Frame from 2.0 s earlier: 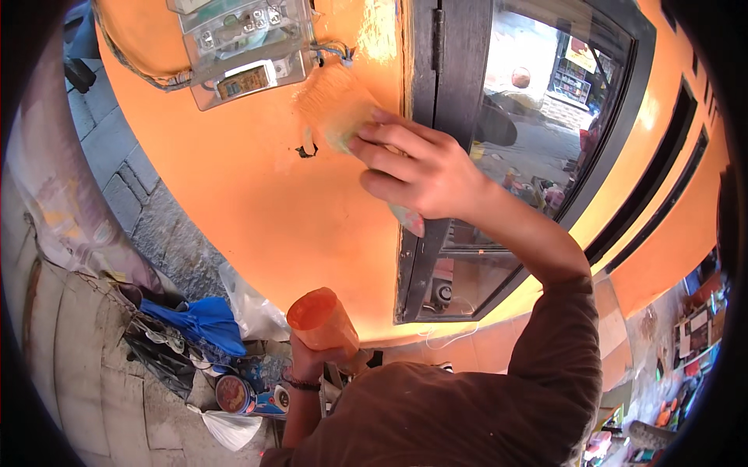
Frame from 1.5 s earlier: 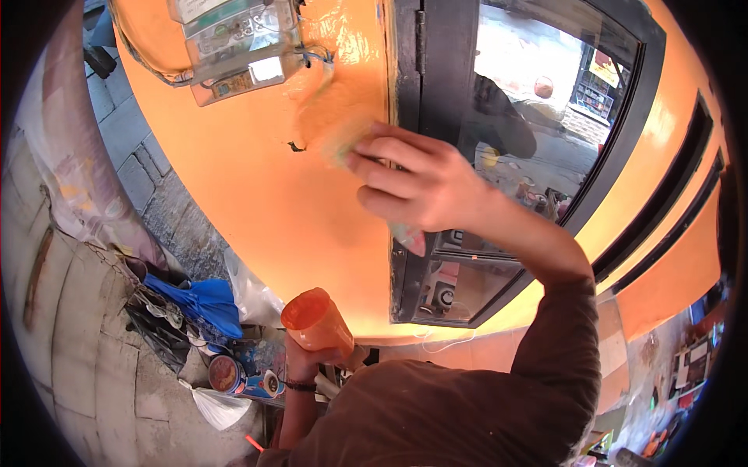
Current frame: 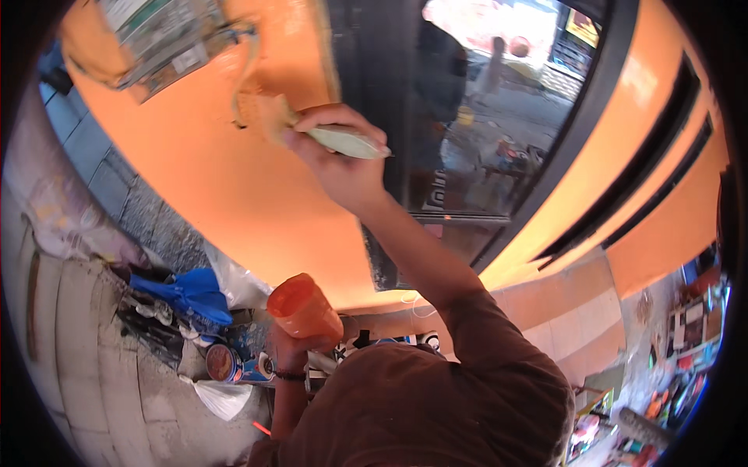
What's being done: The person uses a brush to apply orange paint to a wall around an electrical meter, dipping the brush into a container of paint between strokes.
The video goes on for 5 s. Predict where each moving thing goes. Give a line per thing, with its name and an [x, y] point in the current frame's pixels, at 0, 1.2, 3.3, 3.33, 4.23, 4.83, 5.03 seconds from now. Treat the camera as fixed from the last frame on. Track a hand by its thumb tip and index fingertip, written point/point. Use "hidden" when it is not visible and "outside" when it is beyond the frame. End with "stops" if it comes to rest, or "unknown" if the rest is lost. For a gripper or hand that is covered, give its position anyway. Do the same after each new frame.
wide paintbrush with pale green handle: [310, 131] [350, 189] [271, 273] [271, 278] [270, 288] [269, 269] [273, 270]
orange plastic paint container: [304, 311] [277, 303] [293, 282] [292, 283] [280, 283] [287, 275] [292, 277]
left hand: [324, 334]/[297, 295] [297, 326]/[275, 282] [309, 306]/[273, 254] [310, 306]/[273, 255] [299, 325]/[272, 252] [302, 319]/[284, 245] [308, 316]/[290, 241]
right hand: [291, 130]/[300, 122] [359, 187]/[370, 182] [282, 277]/[266, 269] [279, 283]/[264, 276] [281, 301]/[264, 291] [283, 287]/[267, 283] [282, 279]/[267, 278]

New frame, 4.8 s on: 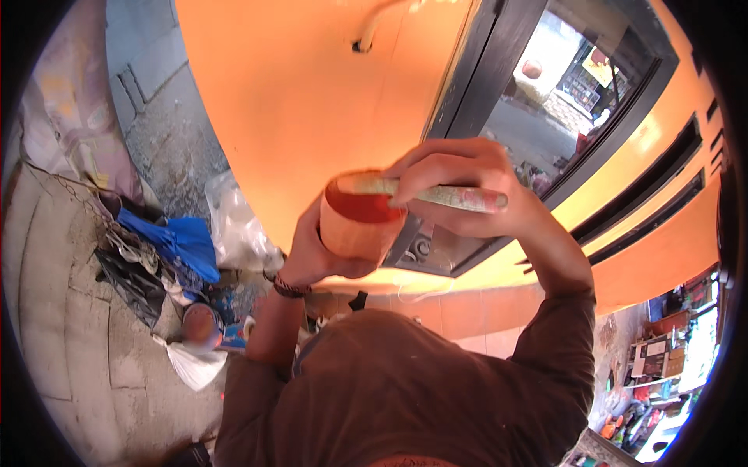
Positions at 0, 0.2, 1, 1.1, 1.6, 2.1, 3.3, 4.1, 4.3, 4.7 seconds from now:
wide paintbrush with pale green handle: [409, 190] [416, 191] [382, 194] [377, 191] [379, 136] [397, 118] hidden hidden hidden hidden
orange plastic paint container: [360, 218] [363, 221] [340, 207] [338, 208] [345, 197] [354, 200] [353, 200] [351, 194] stops
left hand: [372, 268]/[357, 187] [376, 266]/[366, 185] [348, 236]/[340, 172] [344, 230]/[333, 168] [355, 238]/[335, 155] [360, 245]/[345, 164] [365, 228]/[344, 178] [362, 216]/[342, 171] [361, 211]/[344, 169] [368, 208]/[356, 172]
right hand: [413, 213]/[410, 204] [417, 204]/[414, 197] [395, 222]/[369, 193] [392, 212]/[372, 191] [377, 132]/[375, 106] [422, 93]/[416, 81] unknown

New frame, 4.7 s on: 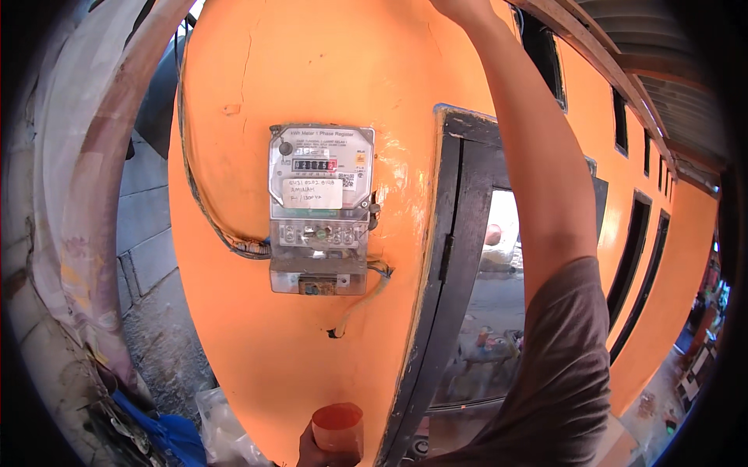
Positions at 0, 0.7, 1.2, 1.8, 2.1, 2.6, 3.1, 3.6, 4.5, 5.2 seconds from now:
wide paintbrush with pale green handle: hidden hidden hidden [373, 9] [368, 23] [359, 55] [366, 56] [358, 21] [353, 29] [335, 76]
orange plastic paint container: [338, 431] [328, 438] [319, 438] [313, 435] [309, 434] [311, 435] [312, 435] [310, 441] [297, 455] [299, 451]
left hand: [356, 442]/[341, 414] [343, 446]/[329, 417] [336, 454]/[319, 422] [329, 452]/[312, 419] [327, 452]/[311, 417] unknown
right hand: outside [431, 1]/outside outside outside outside [372, 52]/[362, 50] [374, 47]/[366, 29] [358, 14]/[349, 9] [358, 25]/[356, 8] [343, 84]/[326, 72]

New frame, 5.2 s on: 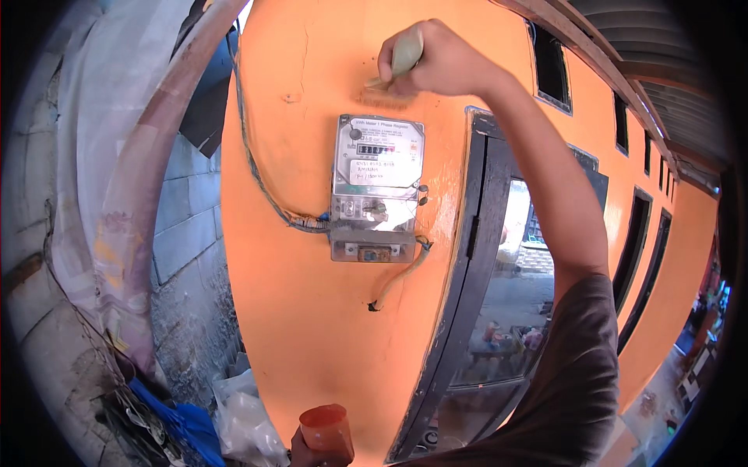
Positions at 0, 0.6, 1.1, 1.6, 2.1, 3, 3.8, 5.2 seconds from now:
wide paintbrush with pale green handle: [392, 76] [381, 29] [376, 52] [398, 62] [348, 148] [260, 346] [433, 426] [452, 414]
orange plastic paint container: [326, 433] [314, 438] [321, 445] [326, 449] [327, 449] outside [375, 443] [429, 395]
left hand: [325, 439]/[321, 423] [324, 439]/[317, 423] [338, 452]/[324, 429] [351, 466]/[326, 429] [344, 464]/[322, 433] outside/[267, 453] [403, 461]/[368, 426] [463, 419]/[416, 376]
right hand: [398, 83]/[383, 72] [384, 27]/[378, 9] [386, 54]/[375, 45] [404, 64]/[393, 53] outside [291, 340]/[291, 326] [421, 421]/[429, 415] [454, 405]/[428, 381]

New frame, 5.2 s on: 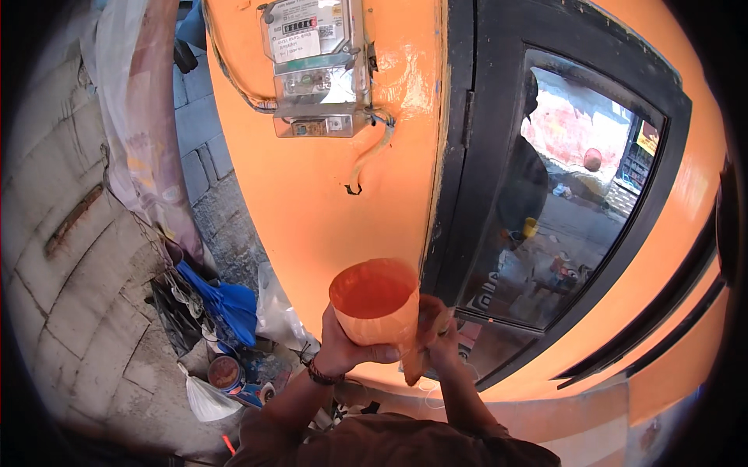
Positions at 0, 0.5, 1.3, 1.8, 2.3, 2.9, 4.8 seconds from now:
wide paintbrush with pale green handle: [421, 341] [392, 317] [426, 316] [433, 322] [437, 327] [442, 327] [427, 327]
orange plastic paint container: [375, 306] [408, 211] [479, 225] [486, 233] [487, 239] [487, 239] [441, 235]
left hand: [399, 352]/[376, 280] [438, 272]/[405, 189] [350, 11]/outside [365, 20]/outside [366, 16]/outside outside unknown
right hand: [419, 331]/[416, 293] [431, 298]/[411, 253] [480, 291]/[454, 256] [485, 301]/[462, 261] [488, 303]/[463, 268] [497, 295]/[469, 269] [448, 301]/[445, 263]

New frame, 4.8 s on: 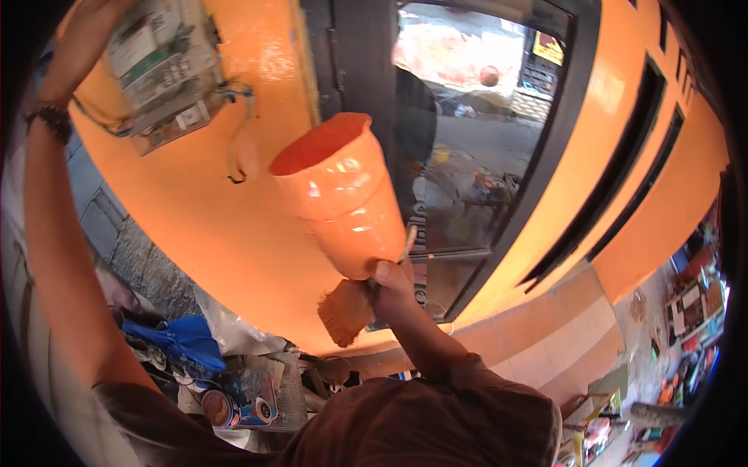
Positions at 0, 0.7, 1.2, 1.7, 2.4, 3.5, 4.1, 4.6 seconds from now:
wide paintbrush with pale green handle: [365, 297] [381, 293] [403, 291] [405, 290] [403, 289] [399, 291] [396, 294] [405, 299]
orange plastic paint container: [342, 196] [394, 189] [423, 190] [428, 188] [430, 186] [423, 185] [419, 187] [441, 189]
right hand: [374, 265]/[358, 223] [423, 250]/[389, 222] [451, 252]/[409, 223] [457, 251]/[412, 225] [459, 247]/[412, 218] [456, 246]/[403, 224] [450, 252]/[401, 219] [466, 260]/[419, 219]

